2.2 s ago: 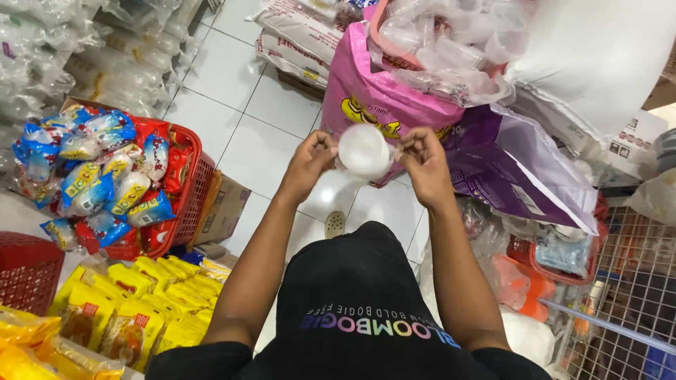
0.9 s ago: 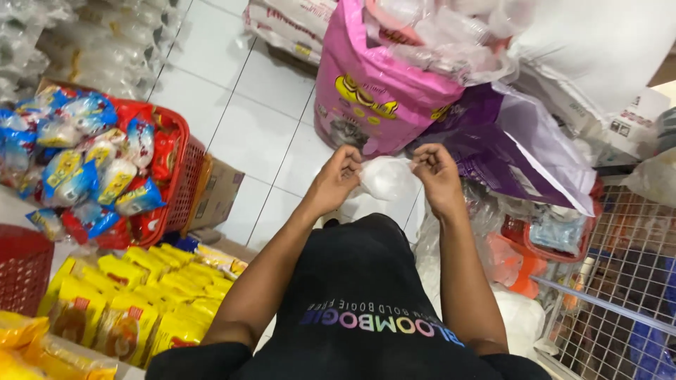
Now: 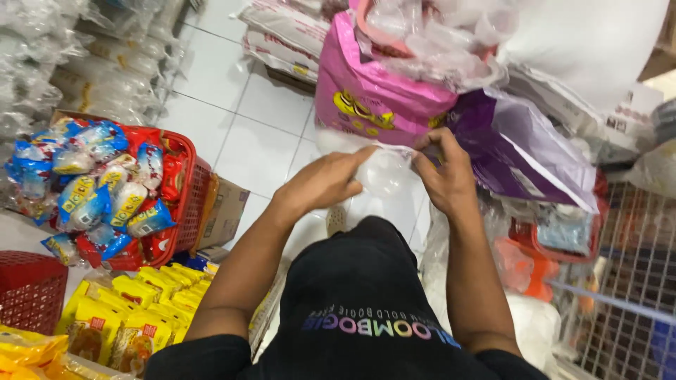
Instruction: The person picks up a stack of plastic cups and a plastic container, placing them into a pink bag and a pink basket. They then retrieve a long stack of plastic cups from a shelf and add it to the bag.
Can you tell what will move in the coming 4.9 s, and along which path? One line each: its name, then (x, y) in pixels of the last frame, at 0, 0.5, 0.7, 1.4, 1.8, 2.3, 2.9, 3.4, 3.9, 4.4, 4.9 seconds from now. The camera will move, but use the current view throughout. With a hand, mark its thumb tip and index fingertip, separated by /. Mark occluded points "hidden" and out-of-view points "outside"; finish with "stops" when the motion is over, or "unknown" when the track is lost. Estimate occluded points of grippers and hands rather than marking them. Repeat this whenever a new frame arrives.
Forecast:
long sleeve of plastic cups with purple print: (378, 174) (377, 186) (380, 174) (433, 173) (430, 156) (402, 145) (222, 195) (120, 24) outside outside outside
left hand: (357, 183)/(376, 142) (351, 173)/(376, 129) (359, 169)/(364, 165) (383, 126)/(377, 104) (328, 146)/(332, 147) (326, 155)/(311, 156) (183, 220)/(119, 237) (172, 50)/(137, 59) outside outside outside
right hand: (411, 158)/(420, 148) (425, 148)/(442, 138) (443, 135)/(466, 125) (538, 114)/(521, 116) (588, 114)/(570, 118) (503, 93)/(491, 100) (304, 131)/(287, 130) (226, 67)/(221, 66) outside outside outside

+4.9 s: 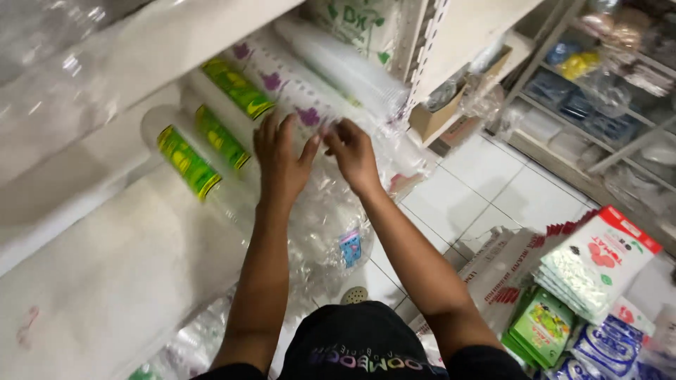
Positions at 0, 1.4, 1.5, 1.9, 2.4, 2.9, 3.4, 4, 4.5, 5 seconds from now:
left hand: (317, 136)/(293, 110) outside outside outside outside outside outside outside outside outside
right hand: (323, 128)/(331, 127) outside outside outside outside outside outside outside outside outside

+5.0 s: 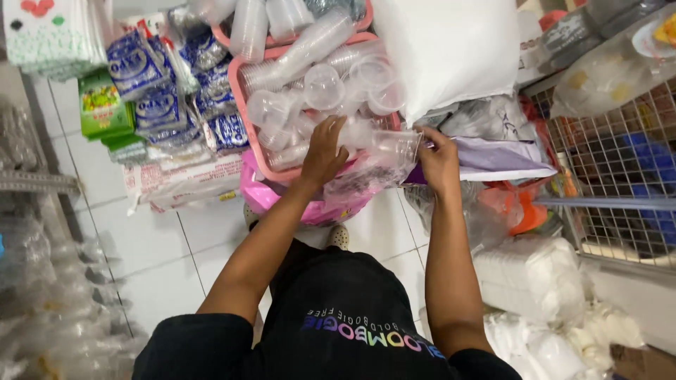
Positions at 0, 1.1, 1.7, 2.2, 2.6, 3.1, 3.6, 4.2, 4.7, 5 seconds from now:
stack of clear plastic cups: (389, 145) (254, 157) (281, 161) (327, 201) (345, 225) (327, 230) (283, 200) (298, 190) (356, 198) (354, 204)
clear plastic cup: hidden (383, 103) (373, 121) (389, 129) (405, 183) hidden hidden hidden hidden hidden
clear plastic cup: hidden hidden hidden hidden hidden hidden (361, 133) (363, 133) (379, 186) hidden
left hand: (344, 149)/(343, 116) (240, 172)/(241, 154) (278, 175)/(276, 155) (331, 212)/(317, 195) (350, 235)/(336, 214) (329, 241)/(322, 224) (280, 211)/(279, 194) (296, 201)/(293, 184) (353, 210)/(349, 191) (352, 214)/(345, 196)
right hand: (418, 143)/(415, 127) (366, 120)/(395, 104) (360, 130)/(378, 103) (379, 140)/(388, 113) (428, 191)/(414, 155) (365, 160)/(375, 141) (361, 152)/(367, 116) (366, 150)/(379, 115) (392, 194)/(376, 156) (368, 156)/(369, 134)

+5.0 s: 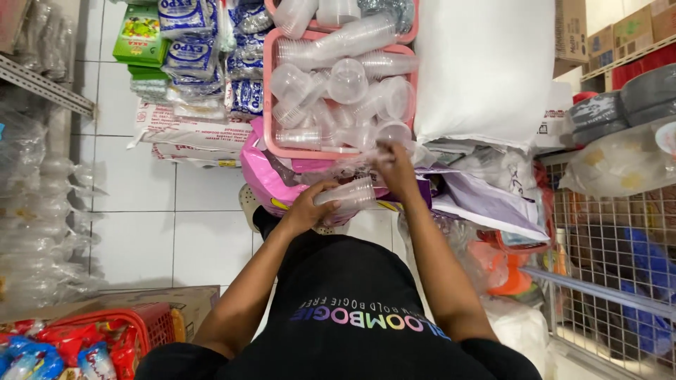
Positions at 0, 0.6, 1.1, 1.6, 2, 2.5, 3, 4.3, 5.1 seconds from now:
stack of clear plastic cups: (344, 197) (299, 174) (305, 165) (326, 191) (345, 217) (289, 194) (272, 170) (262, 200) (272, 195)
clear plastic cup: hidden (364, 129) (376, 136) (386, 171) (359, 212) hidden hidden hidden hidden
clear plastic cup: hidden hidden hidden hidden hidden (352, 134) (327, 156) hidden hidden
left hand: (339, 205)/(339, 188) (292, 183)/(292, 169) (297, 169)/(302, 153) (319, 200)/(316, 184) (339, 226)/(337, 209) (278, 209)/(272, 194) (258, 177)/(257, 166) (250, 212)/(247, 203) (257, 206)/(257, 198)
right hand: (372, 160)/(379, 141) (363, 147)/(378, 117) (368, 144)/(383, 119) (406, 171)/(400, 143) (373, 195)/(367, 180) (356, 148)/(362, 127) (345, 160)/(344, 137) (329, 124)/(328, 114) (350, 129)/(360, 107)

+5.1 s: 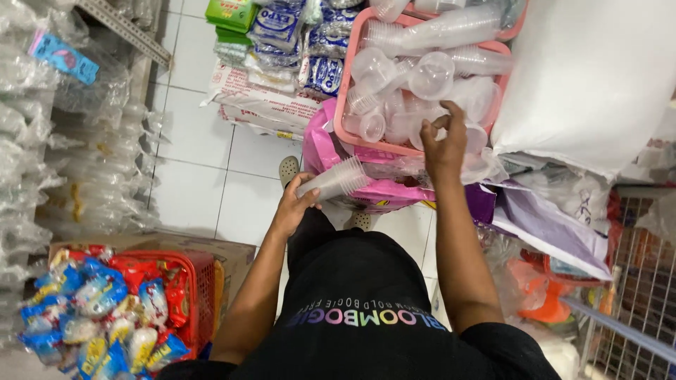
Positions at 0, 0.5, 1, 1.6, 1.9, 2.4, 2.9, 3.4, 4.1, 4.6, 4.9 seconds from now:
stack of clear plastic cups: (333, 180) (321, 152) (295, 142) (337, 188) (375, 205) (318, 161) (291, 131) (325, 114) (257, 104) (266, 114) (291, 111)
short stack of clear plastic cups: (372, 126) (364, 125) (371, 132) (404, 163) (402, 200) hidden hidden hidden hidden hidden hidden
clear plastic cup: hidden hidden hidden hidden (370, 136) (366, 129) (371, 129) (360, 124) hidden hidden hidden
clear plastic cup: hidden hidden hidden hidden hidden hidden hidden hidden (384, 18) (378, 39) (404, 80)
crumpled clear plastic wrapper: (449, 169) (449, 169) (449, 169) (449, 169) (449, 169) (454, 160) (459, 156) (454, 161) stops
left hand: (318, 189)/(317, 180) (302, 152)/(307, 145) (275, 146)/(280, 141) (321, 194)/(321, 186) (355, 208)/(355, 198) (285, 160)/(294, 161) (265, 97)/(283, 102) (299, 81)/(314, 90) (224, 86)/(240, 83) (232, 95)/(252, 99) (259, 91)/(280, 92)
right hand: (425, 127)/(443, 106) (372, 142)/(380, 122) (374, 146)/(395, 123) (420, 174)/(434, 136) (408, 212)/(411, 176) (364, 146)/(382, 122) (361, 150)/(386, 128) (359, 159)/(391, 140) (384, 32)/(390, 10) (385, 55)/(393, 26) (419, 92)/(433, 65)

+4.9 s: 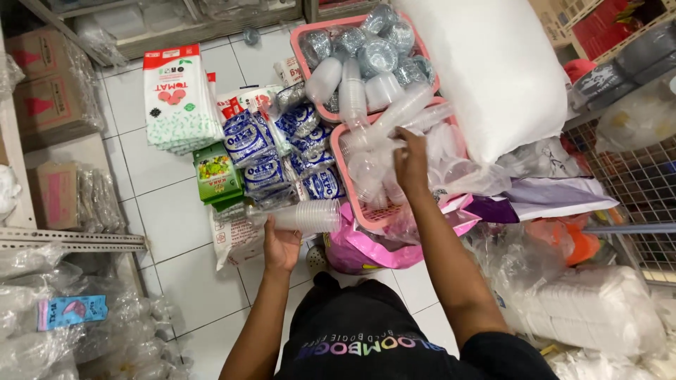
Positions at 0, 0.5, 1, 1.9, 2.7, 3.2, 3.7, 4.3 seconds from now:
stack of clear plastic cups: (301, 216) (347, 220) (338, 245) (279, 171) (294, 170) (268, 178) (270, 193) (311, 245)
clear plastic cup: (382, 148) (406, 227) (369, 245) hidden hidden hidden hidden hidden
clear plastic cup: hidden hidden hidden hidden (347, 107) (351, 114) (356, 135) (365, 273)
left hand: (269, 217)/(281, 207) (313, 214)/(326, 207) (306, 242)/(324, 233) (250, 166)/(271, 162) (267, 159)/(285, 159) (237, 170)/(258, 167) (238, 186)/(258, 181) (282, 229)/(302, 226)
right hand: (399, 151)/(400, 129) (428, 231)/(432, 216) (394, 226)/(381, 216) (363, 183)/(383, 157) (355, 140)/(361, 122) (362, 119)/(362, 108) (370, 145)/(375, 123) (379, 274)/(381, 262)

